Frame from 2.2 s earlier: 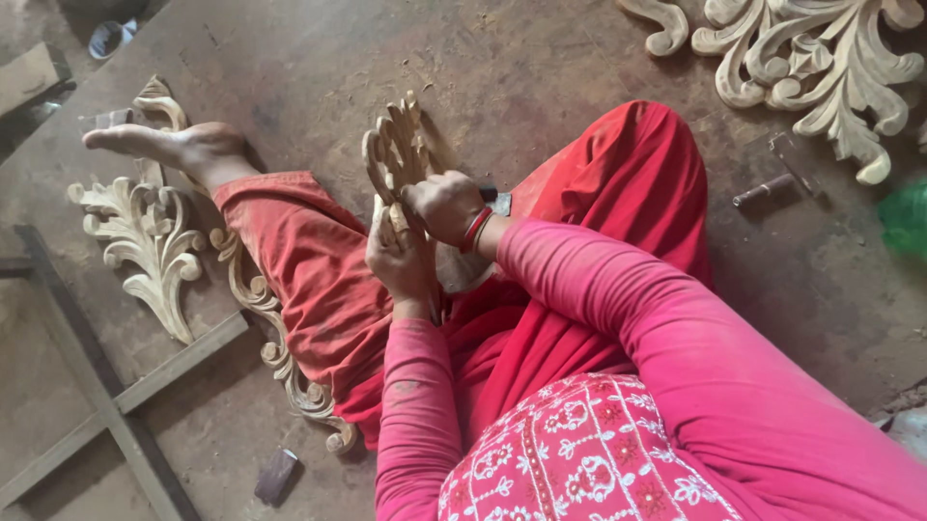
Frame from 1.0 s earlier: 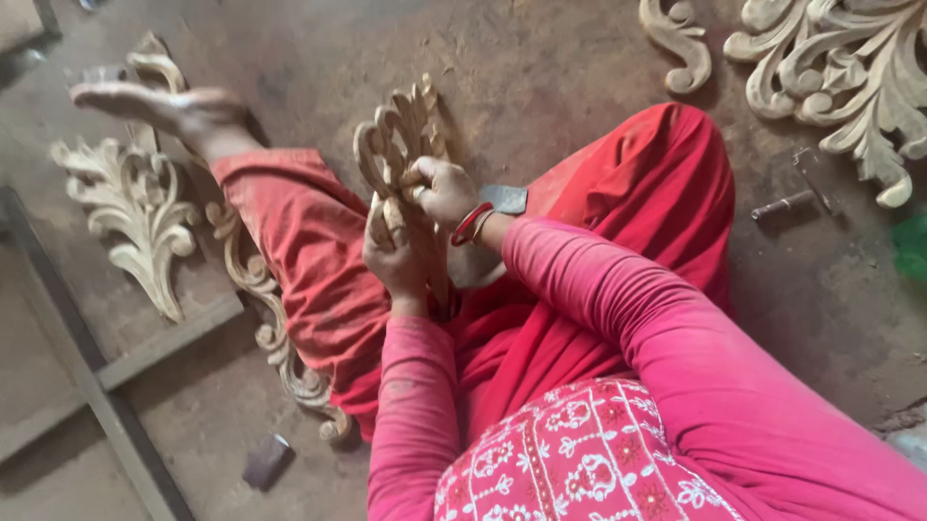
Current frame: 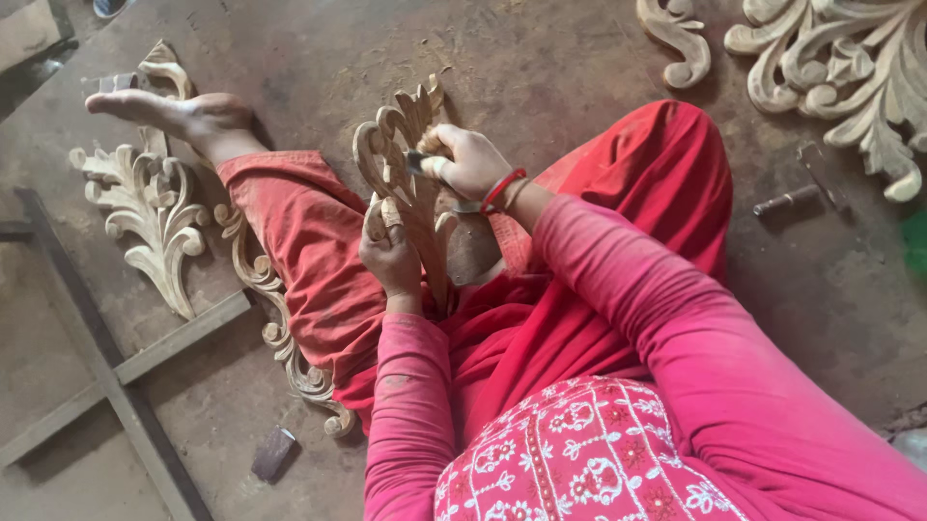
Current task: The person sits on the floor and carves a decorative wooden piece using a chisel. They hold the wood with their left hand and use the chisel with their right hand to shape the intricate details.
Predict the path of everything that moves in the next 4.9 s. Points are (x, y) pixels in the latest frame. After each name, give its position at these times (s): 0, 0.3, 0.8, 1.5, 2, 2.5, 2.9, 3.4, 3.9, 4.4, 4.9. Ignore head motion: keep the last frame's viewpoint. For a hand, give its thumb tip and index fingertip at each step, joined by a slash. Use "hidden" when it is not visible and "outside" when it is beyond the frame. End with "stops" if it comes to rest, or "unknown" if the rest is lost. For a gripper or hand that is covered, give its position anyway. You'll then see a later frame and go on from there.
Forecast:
carved wooden leaf ornament: (411, 188) (412, 188) (415, 185) (410, 185) (376, 197) (441, 189) (445, 182) (425, 188) (368, 210) (383, 206) (387, 201)
long black sanding stick: (420, 165) (450, 176) hidden hidden (467, 144) hidden hidden hidden (416, 209) (418, 209) hidden
left hand: (389, 211)/(382, 198) (393, 210)/(386, 197) (404, 211)/(397, 198) (396, 206)/(396, 194) (327, 248)/(340, 234) (398, 229)/(395, 222) (432, 225)/(432, 210) (477, 258)/(414, 220) (400, 267)/(376, 243) (420, 270)/(383, 238) (423, 269)/(396, 240)
right hand: (421, 167)/(419, 152) (404, 163)/(402, 148) (405, 170)/(403, 163) (416, 146)/(411, 142) (460, 149)/(459, 144) (463, 225)/(457, 216) (463, 201)/(452, 196) (445, 214)/(436, 207) (417, 215)/(425, 213) (408, 216)/(416, 210) (418, 215)/(415, 207)

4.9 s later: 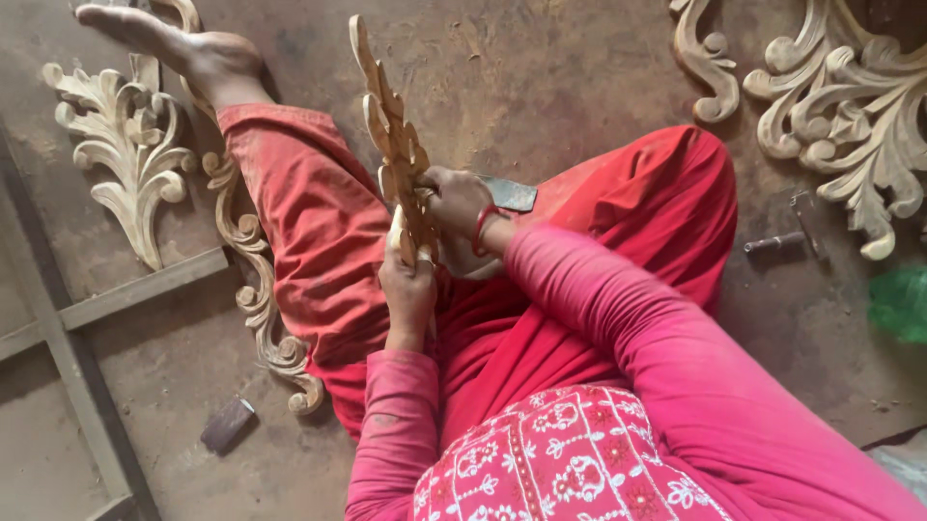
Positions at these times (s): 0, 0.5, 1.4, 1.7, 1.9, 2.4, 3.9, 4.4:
carved wooden leaf ornament: (401, 171) (402, 180) (420, 165) (428, 173) (428, 168) (425, 181) (411, 171) (414, 174)
left hand: (425, 247)/(403, 212) (422, 253)/(397, 219) (440, 260)/(421, 227) (447, 269)/(428, 235) (446, 266)/(433, 237) (445, 265)/(420, 229) (435, 253)/(408, 220) (435, 250)/(411, 218)
right hand: (424, 191)/(421, 183) (435, 193)/(435, 198) (436, 163)/(434, 174) (443, 157)/(443, 163) (440, 152)/(441, 152) (432, 155)/(438, 153) (446, 178)/(448, 175) (442, 179)/(445, 178)

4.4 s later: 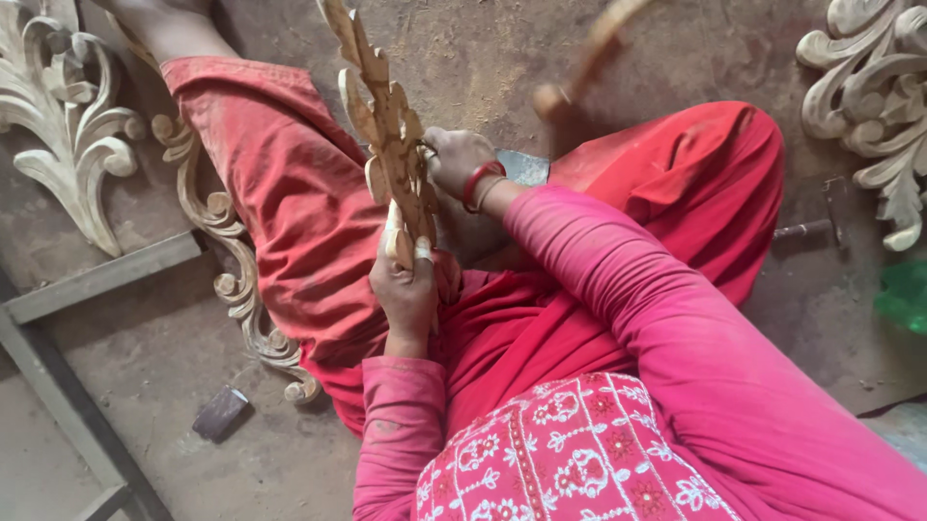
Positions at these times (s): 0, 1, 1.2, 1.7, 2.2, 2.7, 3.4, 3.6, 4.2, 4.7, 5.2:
carved wooden leaf ornament: (394, 152) (387, 136) (390, 138) (380, 145) (367, 149) (398, 171) (408, 175) (407, 167) (422, 155) (427, 150) (430, 153)
long black sanding stick: (429, 151) hidden hidden hidden hidden (423, 84) (437, 92) (450, 81) (434, 76) (440, 78) (439, 84)
left hand: (422, 239)/(393, 203) (418, 231)/(389, 195) (421, 230)/(392, 194) (411, 227)/(381, 193) (399, 224)/(369, 189) (407, 238)/(385, 199) (413, 240)/(394, 201) (414, 237)/(394, 200) (424, 233)/(410, 195) (446, 213)/(397, 164) (429, 158)/(419, 121)
right hand: (426, 149)/(429, 147) (415, 167)/(413, 179) (420, 161)/(423, 169) (421, 156)/(429, 175) (420, 167)/(424, 164) (423, 93)/(417, 82) (398, 93)/(396, 85) (394, 75)/(394, 62) (425, 82)/(428, 75) (426, 80)/(432, 83) (419, 90)/(424, 93)

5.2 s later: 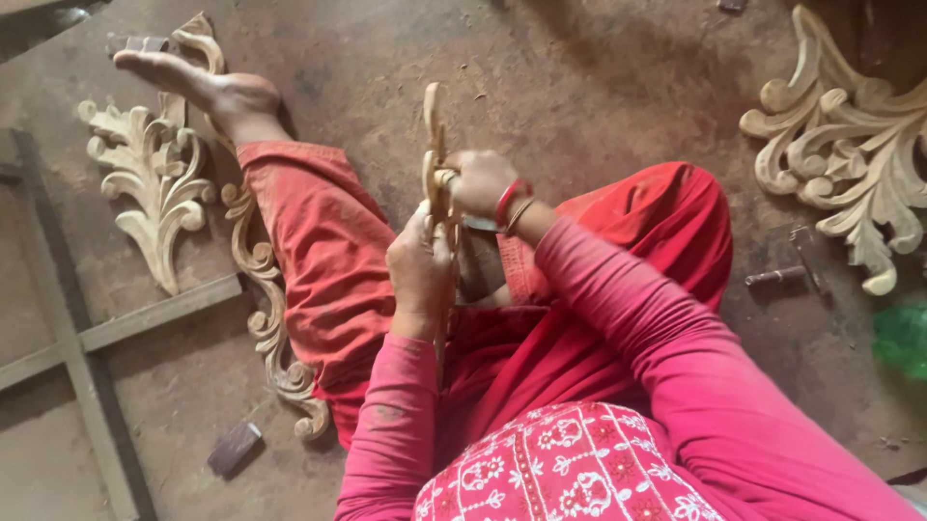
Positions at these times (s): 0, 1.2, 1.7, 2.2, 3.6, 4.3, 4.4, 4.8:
carved wooden leaf ornament: (440, 220) (446, 225) (446, 229) (452, 209) (446, 179) (439, 176) stops
long black sanding stick: (452, 171) (490, 186) (492, 190) (495, 193) (498, 142) (464, 108) (488, 117) (475, 120)
left hand: (440, 224)/(433, 195) (443, 224)/(433, 196) (447, 228)/(439, 199) (447, 220)/(446, 187) (440, 210)/(441, 177) stops
right hand: (435, 174)/(440, 178) (454, 186)/(448, 172) (450, 193)/(451, 175) (461, 178)/(460, 168) (460, 136)/(463, 135) (452, 110)/(456, 99) stops

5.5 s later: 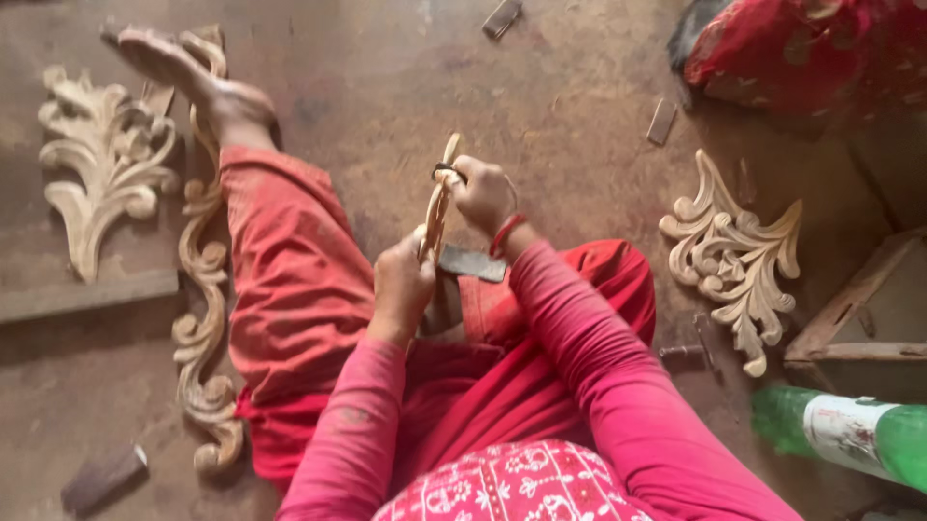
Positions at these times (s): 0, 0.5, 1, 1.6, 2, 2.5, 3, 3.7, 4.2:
carved wooden leaf ornament: (436, 224) (432, 239) (437, 243) (433, 259) (431, 267) (429, 272) (433, 271) (410, 274) (415, 275)
long black sanding stick: (458, 175) (452, 199) (454, 219) (456, 240) (459, 236) (464, 250) (454, 248) (485, 221) (435, 245)
left hand: (430, 247)/(434, 223) (427, 248)/(429, 222) (428, 255)/(430, 227) (428, 257)/(425, 230) (422, 258)/(417, 230) (424, 260)/(418, 234) (430, 264)/(427, 237) (394, 273)/(382, 242) (400, 272)/(391, 251)
right hand: (444, 174)/(456, 179) (451, 195)/(450, 196) (440, 210)/(436, 210) (446, 214)/(455, 202) (443, 244)/(449, 210) (456, 228)/(439, 209) (443, 232)/(430, 215) (477, 223)/(475, 206) (435, 259)/(428, 234)

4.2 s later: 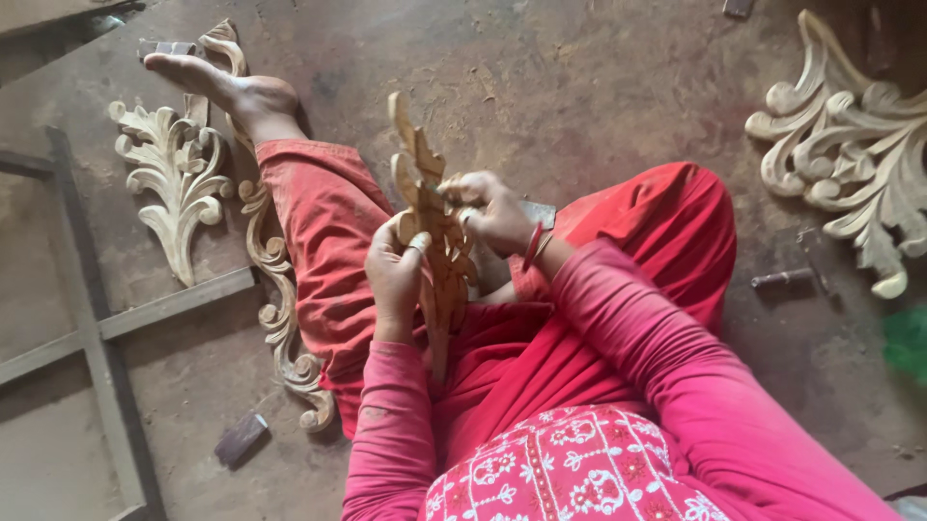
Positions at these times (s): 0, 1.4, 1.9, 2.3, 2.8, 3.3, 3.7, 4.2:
carved wooden leaf ornament: (437, 234) (435, 229) (430, 226) (434, 229) (440, 221) (455, 189) (457, 184) (445, 191)
long black sanding stick: (452, 200) (388, 172) (452, 128) (560, 169) (538, 181) stops
gray sandpaper piece: (535, 216) (535, 216) (535, 216) (501, 214) (470, 163) (441, 136) (460, 129) (461, 177)
left hand: (422, 234)/(409, 214) (420, 236)/(417, 212) (419, 226)/(406, 212) (420, 229)/(407, 217) (437, 228)/(426, 206) (457, 220)/(455, 200) (462, 219)/(459, 199) (442, 219)/(445, 196)
right hand: (459, 213)/(447, 187) (397, 175)/(390, 162) (447, 134)/(443, 111) (498, 217)/(507, 188) (465, 165)/(470, 149) (423, 129)/(451, 140) (445, 111)/(459, 123) (452, 159)/(474, 126)

